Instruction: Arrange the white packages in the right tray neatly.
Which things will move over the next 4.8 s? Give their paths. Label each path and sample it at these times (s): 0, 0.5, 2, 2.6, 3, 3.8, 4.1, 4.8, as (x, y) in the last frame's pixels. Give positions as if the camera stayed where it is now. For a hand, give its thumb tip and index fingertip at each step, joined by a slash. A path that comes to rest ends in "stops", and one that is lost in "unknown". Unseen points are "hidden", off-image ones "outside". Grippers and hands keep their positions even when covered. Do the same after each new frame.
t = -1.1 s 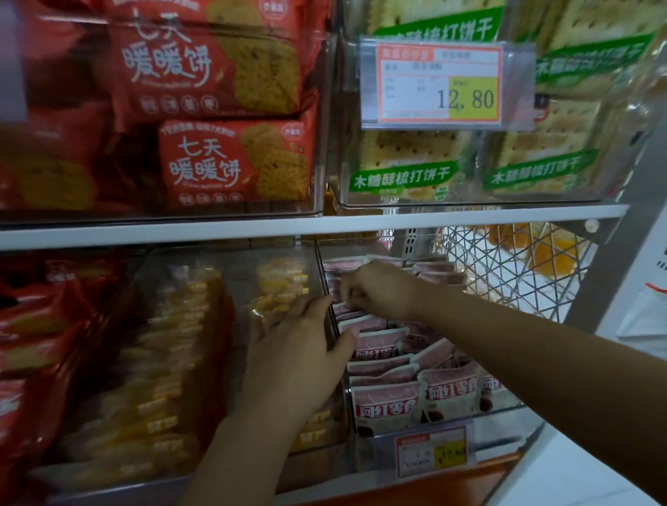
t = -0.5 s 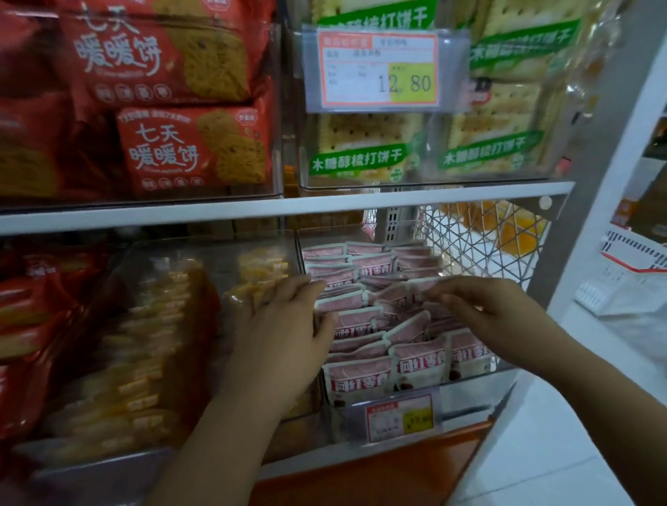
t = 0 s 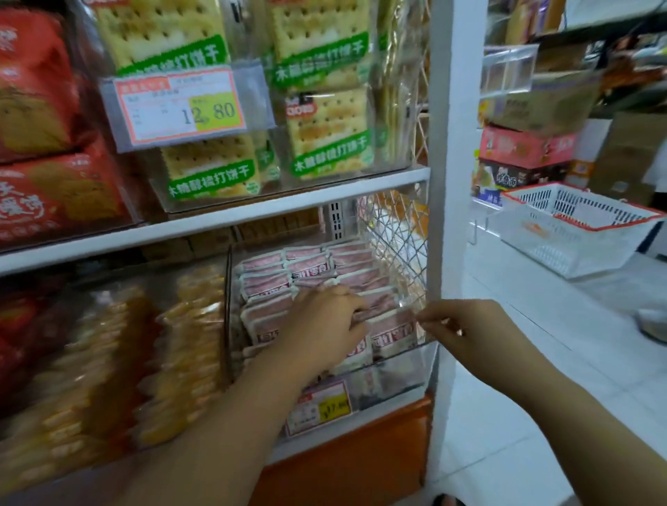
white and pink snack packet: (321, 293) (321, 293) (321, 293) (321, 293) (321, 293) (319, 293) (318, 292) (324, 306)
left hand: (373, 317)/(374, 298) (399, 311)/(403, 290) (309, 267)/(306, 273) (317, 262)/(320, 262) (302, 273)/(297, 279) (315, 281)/(315, 278) (305, 271)/(297, 279) (341, 267)/(344, 273)
right hand: (422, 317)/(405, 314) (420, 328)/(397, 323) (322, 303)/(326, 263) (319, 306)/(323, 267) (319, 307)/(324, 269) (317, 312)/(318, 274) (319, 314)/(322, 281) (369, 333)/(356, 295)

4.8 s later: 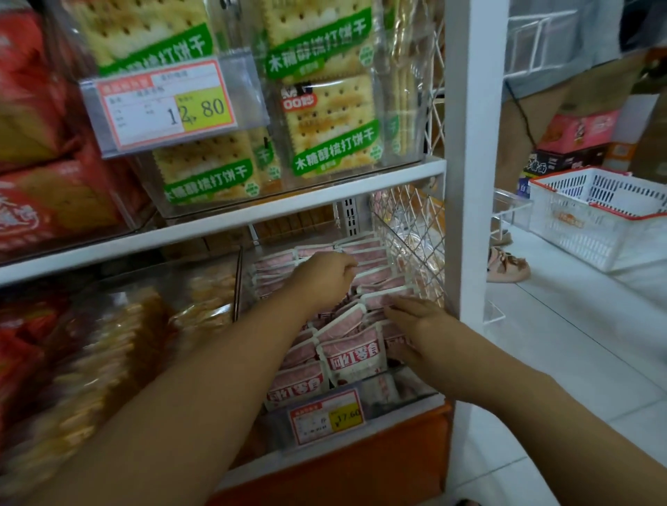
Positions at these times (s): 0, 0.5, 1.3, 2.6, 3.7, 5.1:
left hand: (354, 267)/(358, 272) (360, 267)/(363, 272) (373, 261)/(374, 259) (377, 303)/(381, 293) (337, 316)/(348, 305) (224, 371)/(229, 329)
right hand: (383, 338)/(368, 297) (382, 337)/(365, 297) (377, 338)/(363, 297) (429, 316)/(411, 303) (430, 320)/(424, 305) (246, 328)/(265, 299)

